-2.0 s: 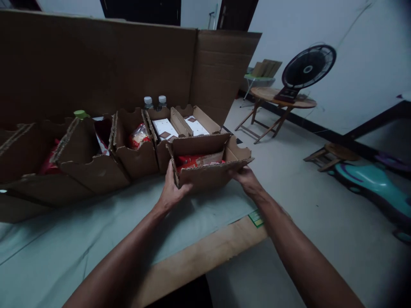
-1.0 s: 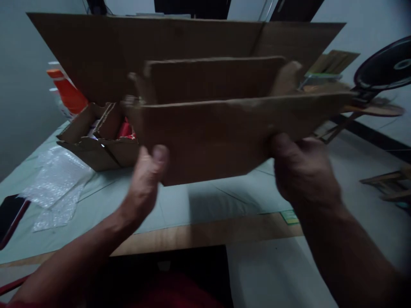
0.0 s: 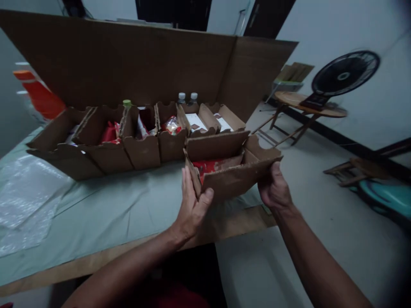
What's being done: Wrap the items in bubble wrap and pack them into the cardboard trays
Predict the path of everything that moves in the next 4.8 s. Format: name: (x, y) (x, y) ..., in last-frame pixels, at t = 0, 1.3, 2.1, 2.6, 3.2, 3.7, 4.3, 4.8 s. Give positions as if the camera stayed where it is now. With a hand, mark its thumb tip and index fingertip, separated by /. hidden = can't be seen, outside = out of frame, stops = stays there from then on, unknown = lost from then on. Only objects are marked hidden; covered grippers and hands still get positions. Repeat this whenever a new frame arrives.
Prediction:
cardboard tray with red packet: (228, 169) (262, 152) (243, 126) stops
cardboard tray with white box: (225, 132) (225, 132) (225, 132) (230, 142) (270, 200) (205, 162) (212, 157) (210, 157)
left hand: (217, 192)/(194, 168) (226, 197)/(230, 192) (223, 197)/(229, 196) (211, 188)/(211, 174) (223, 204)/(222, 180) (179, 178)/(173, 162) (183, 193)/(172, 173) (119, 210)/(125, 202)
right hand: (275, 160)/(254, 149) (256, 172)/(256, 165) (256, 146)/(255, 143) (242, 156)/(236, 155) (290, 238)/(299, 221) (220, 175)/(224, 168) (216, 196)/(216, 192) (118, 201)/(111, 203)

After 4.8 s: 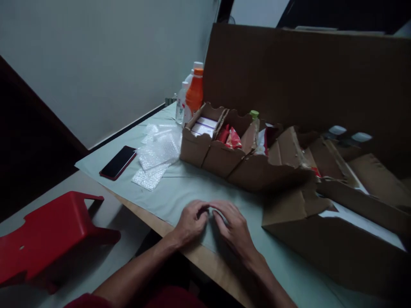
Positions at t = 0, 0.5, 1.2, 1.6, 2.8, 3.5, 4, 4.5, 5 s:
long bubble wrap strip: (157, 152) (156, 151) (218, 214) (238, 243) (252, 247) (246, 251) (260, 268) (237, 260) (245, 238)
left hand: (205, 214)/(212, 210) (207, 221)/(214, 218) (190, 199)/(198, 195) (222, 238)/(220, 229) (240, 267)/(248, 239) (206, 222)/(205, 210) (201, 212)/(208, 210) (232, 211)/(250, 207) (220, 251)/(230, 253)
right hand: (215, 210)/(207, 205) (169, 152)/(168, 154) (252, 228)/(258, 225) (262, 240)/(262, 234) (228, 250)/(231, 227) (317, 287)/(316, 283) outside/(319, 293) outside/(244, 287) (274, 292)/(259, 264)

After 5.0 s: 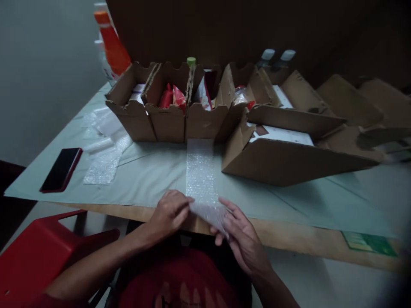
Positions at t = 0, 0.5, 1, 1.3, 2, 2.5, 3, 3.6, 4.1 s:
long bubble wrap strip: (204, 187) (202, 173) (195, 179) (196, 174) (196, 180) (195, 187) (199, 191) (232, 205) (356, 127)
left hand: (185, 206)/(194, 204) (185, 186)/(189, 173) (188, 198)/(191, 187) (192, 196)/(191, 183) (190, 199)/(193, 184) (179, 196)/(179, 184) (193, 200)/(188, 189) (218, 207)/(222, 206) (226, 175)/(220, 171)
right hand: (225, 217)/(219, 201) (213, 207)/(205, 196) (212, 197)/(208, 189) (206, 199)/(199, 191) (205, 197)/(199, 190) (204, 187)/(203, 179) (204, 195)/(207, 188) (236, 215)/(229, 200) (391, 129)/(395, 132)

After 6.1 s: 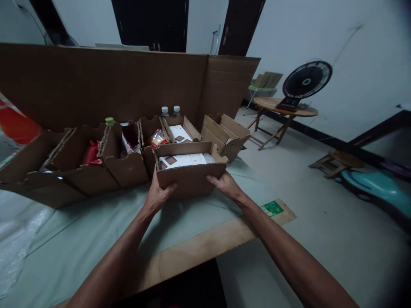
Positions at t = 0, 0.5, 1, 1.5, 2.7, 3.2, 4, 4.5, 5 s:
cardboard tray with white box: (189, 171) (133, 186) (145, 165) (152, 170) (166, 200) (235, 178) (224, 161) (215, 149) (210, 140)
long bubble wrap strip: (209, 158) (162, 167) (182, 150) (181, 157) (193, 186) hidden hidden hidden hidden
left hand: (177, 183)/(164, 165) (115, 213)/(109, 204) (115, 204)/(114, 198) (120, 208)/(119, 196) (143, 230)/(139, 218) (190, 215)/(192, 203) (189, 219)/(193, 209) (190, 221)/(194, 212) (190, 221)/(194, 213)
right hand: (206, 175)/(204, 165) (160, 188)/(163, 175) (167, 182)/(170, 168) (176, 187)/(182, 179) (193, 209)/(198, 165) (247, 187)/(273, 168) (222, 171)/(257, 166) (207, 170)/(222, 162) (203, 157)/(210, 156)

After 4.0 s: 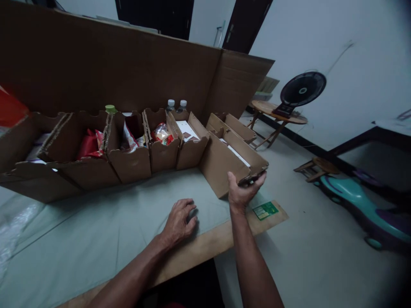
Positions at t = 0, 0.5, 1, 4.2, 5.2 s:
cardboard tray with white box: (231, 163) (222, 149) (218, 139) hidden hidden
bubble wrap sheet: hidden hidden hidden outside (77, 231)
right hand: (228, 173)/(264, 170) (213, 170)/(227, 163) (208, 157)/(215, 156) outside (92, 217)/(99, 202)

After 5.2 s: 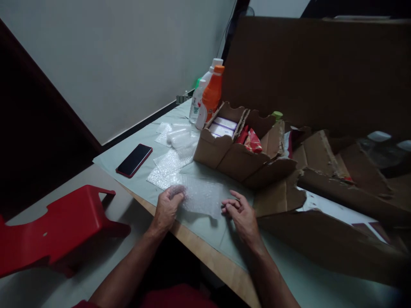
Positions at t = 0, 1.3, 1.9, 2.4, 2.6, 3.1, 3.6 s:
cardboard tray with white box: (334, 227) (334, 227) (334, 227) (334, 227) (334, 227) (323, 226) (322, 223)
bubble wrap sheet: (202, 198) (193, 193) (183, 173) (180, 167) stops
bubble wrap sheet: (185, 150) (174, 161) (241, 208) (236, 249) stops
left hand: (185, 194)/(187, 189) (180, 193)/(183, 188) (173, 161)/(175, 155) (227, 217)/(231, 208) (253, 222)/(256, 205) (287, 231)/(280, 207) (285, 229)/(279, 203)
right hand: (226, 202)/(228, 192) (191, 161)/(185, 158) (271, 246)/(264, 236) outside outside (350, 275)/(344, 262) (341, 265)/(338, 255)

